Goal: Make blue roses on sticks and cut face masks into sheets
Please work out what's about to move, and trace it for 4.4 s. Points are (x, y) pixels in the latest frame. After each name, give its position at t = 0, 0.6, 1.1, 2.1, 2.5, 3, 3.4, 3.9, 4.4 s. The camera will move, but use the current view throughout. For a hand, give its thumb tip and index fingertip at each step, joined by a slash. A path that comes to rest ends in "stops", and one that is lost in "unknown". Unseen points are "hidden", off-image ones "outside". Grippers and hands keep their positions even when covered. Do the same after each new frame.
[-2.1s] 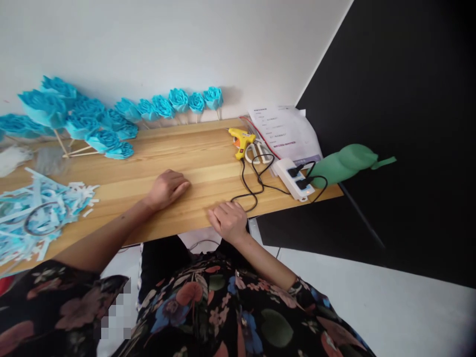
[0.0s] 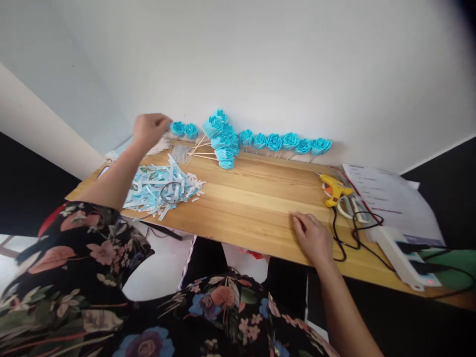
stack of blue face masks: (135, 144) (135, 144) (142, 139) (134, 134) (102, 131) (176, 132) (283, 201) (282, 212) (283, 212)
right hand: (295, 219)/(292, 215) (296, 219)/(294, 215) (297, 218)/(295, 215) (297, 218)/(295, 215) (296, 218)/(293, 214) (288, 213)/(282, 209) (273, 212)/(247, 192) (286, 211)/(288, 219) (284, 213)/(287, 222)

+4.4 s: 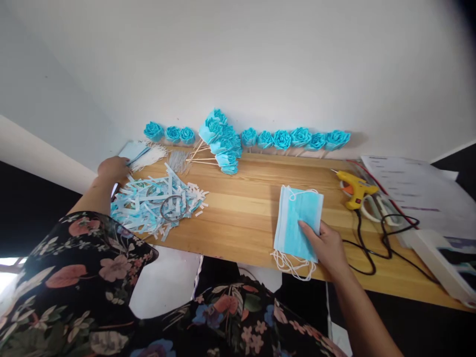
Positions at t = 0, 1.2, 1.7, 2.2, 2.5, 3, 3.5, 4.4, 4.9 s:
stack of blue face masks: (299, 223) (300, 223) (300, 224) (298, 221) (306, 212) (298, 179) (282, 183) (273, 189) (265, 184)
right hand: (300, 222)/(304, 231) (300, 223)/(303, 232) (301, 223)/(304, 232) (304, 221)/(308, 230) (312, 213)/(304, 207) (314, 194)/(306, 175) (298, 175)/(284, 172) (293, 181)/(292, 191) (326, 171)/(324, 159)

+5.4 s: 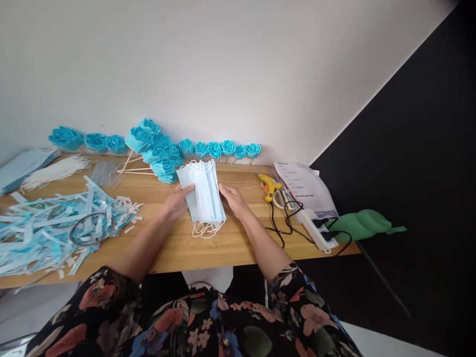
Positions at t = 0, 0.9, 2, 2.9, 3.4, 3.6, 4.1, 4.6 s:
stack of blue face masks: (202, 192) (198, 187) (208, 195) (206, 199) (207, 192) (205, 191) (205, 198) (211, 185)
left hand: (198, 184)/(199, 180) (194, 181)/(194, 173) (199, 185)/(199, 183) (200, 186)/(201, 185) (193, 183)/(193, 181) (189, 180)/(193, 177) (199, 185)/(202, 183) (207, 192)/(195, 167)
right hand: (219, 185)/(212, 195) (240, 176)/(246, 163) (221, 182)/(223, 192) (211, 192)/(211, 195) (232, 176)/(230, 184) (234, 175)/(232, 177) (216, 186)/(209, 190) (216, 191)/(225, 166)

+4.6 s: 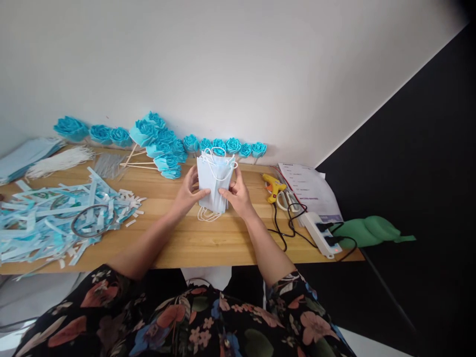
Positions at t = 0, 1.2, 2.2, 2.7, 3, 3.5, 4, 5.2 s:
stack of blue face masks: (214, 182) (214, 189) (207, 196) (218, 182) (219, 184) (218, 185) (208, 178) (208, 181)
left hand: (210, 190)/(199, 164) (192, 177)/(208, 171) (195, 178)/(196, 179) (213, 194)/(207, 168) (206, 193)/(209, 176) (204, 191)/(202, 185) (192, 177)/(186, 179) (190, 175)/(184, 169)
right hand: (219, 189)/(230, 164) (219, 197)/(216, 189) (214, 197)/(213, 189) (221, 187)/(223, 178) (233, 186)/(234, 167) (236, 178)/(238, 172) (235, 183)/(229, 168) (233, 179)/(230, 172)

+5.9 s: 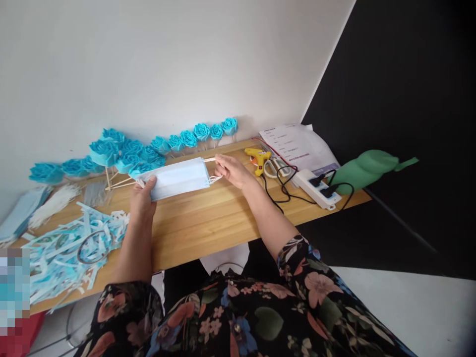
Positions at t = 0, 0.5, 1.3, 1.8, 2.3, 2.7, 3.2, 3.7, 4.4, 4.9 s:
stack of blue face masks: (177, 178) (194, 193) (194, 184) (194, 188) (193, 186) (196, 178) (197, 181) (196, 181) (196, 194) (200, 183)
left hand: (157, 176)/(155, 173) (180, 185)/(177, 191) (150, 177)/(162, 173) (183, 186)/(186, 186) (177, 185)/(181, 182) (186, 188)/(190, 188) (193, 188)/(194, 190) (194, 189)/(193, 194) (192, 198)/(195, 198) unknown
right hand: (216, 155)/(218, 165) (194, 192)/(185, 168) (200, 178)/(202, 175) (191, 194)/(188, 183) (191, 190)/(187, 178) (197, 178)/(199, 176) (196, 184)/(198, 182) (196, 180)/(198, 178) (219, 152)/(222, 156) (214, 154)/(208, 163)

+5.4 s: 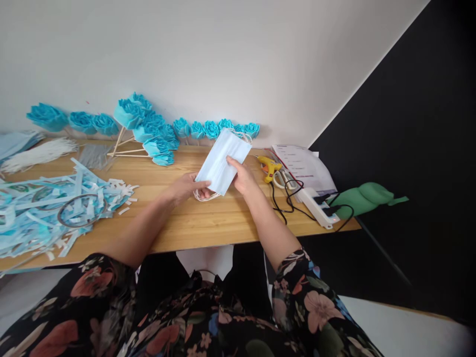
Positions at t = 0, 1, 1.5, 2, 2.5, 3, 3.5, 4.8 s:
stack of blue face masks: (224, 162) (239, 152) (244, 147) (240, 157) (217, 166) (221, 159) (221, 156) (234, 157)
left hand: (215, 183)/(212, 186) (207, 167)/(210, 175) (193, 155)/(206, 162) (212, 176)/(211, 167) (210, 178)/(205, 172) (200, 164)/(203, 161) (209, 172)/(205, 162) (193, 155)/(206, 164)
right hand: (226, 156)/(225, 156) (241, 150)/(243, 146) (241, 155)/(243, 145) (230, 161)/(234, 153) (217, 170)/(219, 165) (217, 167)/(215, 164) (218, 165)/(216, 162) (231, 156)/(231, 155)

